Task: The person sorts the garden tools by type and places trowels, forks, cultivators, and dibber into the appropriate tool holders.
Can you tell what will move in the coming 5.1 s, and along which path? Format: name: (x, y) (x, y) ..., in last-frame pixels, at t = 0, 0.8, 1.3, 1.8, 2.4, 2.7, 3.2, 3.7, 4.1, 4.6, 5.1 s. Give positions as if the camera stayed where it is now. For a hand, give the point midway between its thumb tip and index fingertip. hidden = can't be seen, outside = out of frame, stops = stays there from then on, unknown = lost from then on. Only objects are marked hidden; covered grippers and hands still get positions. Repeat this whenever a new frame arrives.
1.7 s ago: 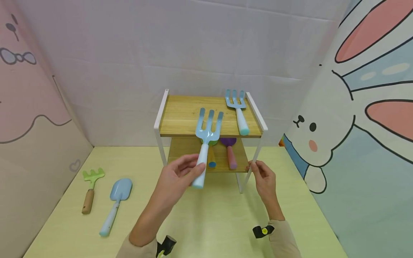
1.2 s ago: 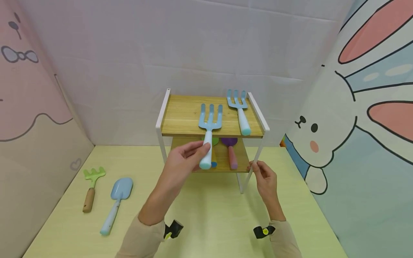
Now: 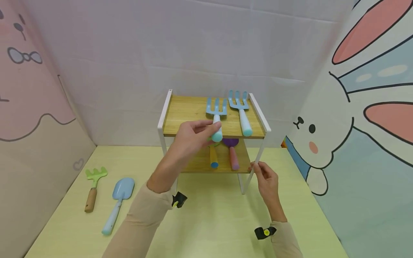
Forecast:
light blue garden fork: (217, 118) (213, 110) stops
left hand: (217, 123) (217, 119) (216, 115) (216, 117) (213, 126) (209, 133) (204, 148) (198, 160) (191, 167) (179, 178) (167, 189)

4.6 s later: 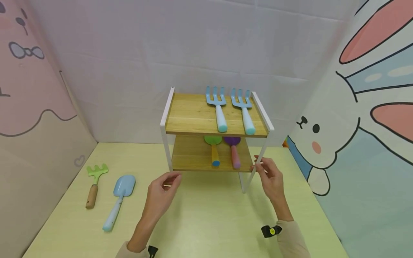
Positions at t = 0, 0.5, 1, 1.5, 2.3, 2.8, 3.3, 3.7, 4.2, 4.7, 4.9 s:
light blue trowel: (121, 199) (121, 199) (121, 199) (121, 199) (121, 199) (122, 199) (122, 199) (125, 199) (131, 202) (140, 202) (143, 201)
left hand: (180, 176) (167, 187) (155, 191) (142, 195) (120, 201) (116, 207) (118, 210) (121, 209) (129, 212) (139, 214) (142, 214)

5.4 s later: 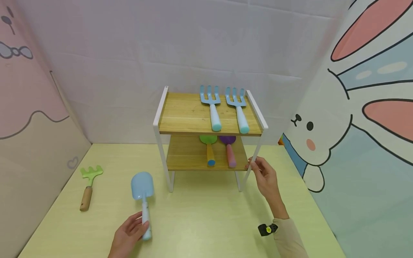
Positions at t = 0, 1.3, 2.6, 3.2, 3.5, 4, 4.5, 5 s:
light blue trowel: (144, 200) (168, 196) (184, 174) (188, 167) (189, 163) (189, 157) (189, 152) (189, 147)
left hand: (145, 217) (167, 215) (184, 190) (186, 179) (187, 174) (189, 168) (189, 161) (188, 156)

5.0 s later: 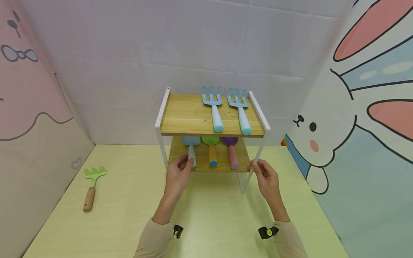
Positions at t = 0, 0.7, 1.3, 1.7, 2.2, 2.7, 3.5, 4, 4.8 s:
left hand: (190, 157) (188, 157) (187, 160) (186, 166) (181, 172) (174, 176) (161, 183) (152, 188) (137, 194)

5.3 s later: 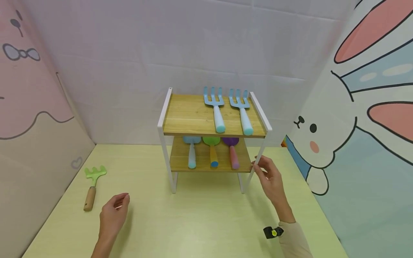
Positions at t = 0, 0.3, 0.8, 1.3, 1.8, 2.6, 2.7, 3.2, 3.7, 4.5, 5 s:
green rake with wooden handle: (94, 186) (94, 186) (94, 186) (94, 186) (93, 186) (93, 186) (93, 186) (93, 187) (95, 189) (101, 194) (108, 196)
left hand: (127, 195) (120, 194) (104, 191) (92, 191) (87, 190) (87, 192) (87, 193) (89, 195) (91, 199) (100, 203) (108, 206)

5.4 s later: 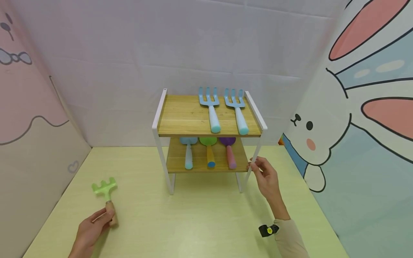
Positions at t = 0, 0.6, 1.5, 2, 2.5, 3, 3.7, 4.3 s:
green rake with wooden handle: (108, 200) (119, 199) (133, 199) (141, 200) (150, 199) (158, 194) (166, 184) (176, 170)
left hand: (109, 209) (121, 210) (136, 210) (145, 211) (153, 210) (159, 205) (166, 196) (175, 184)

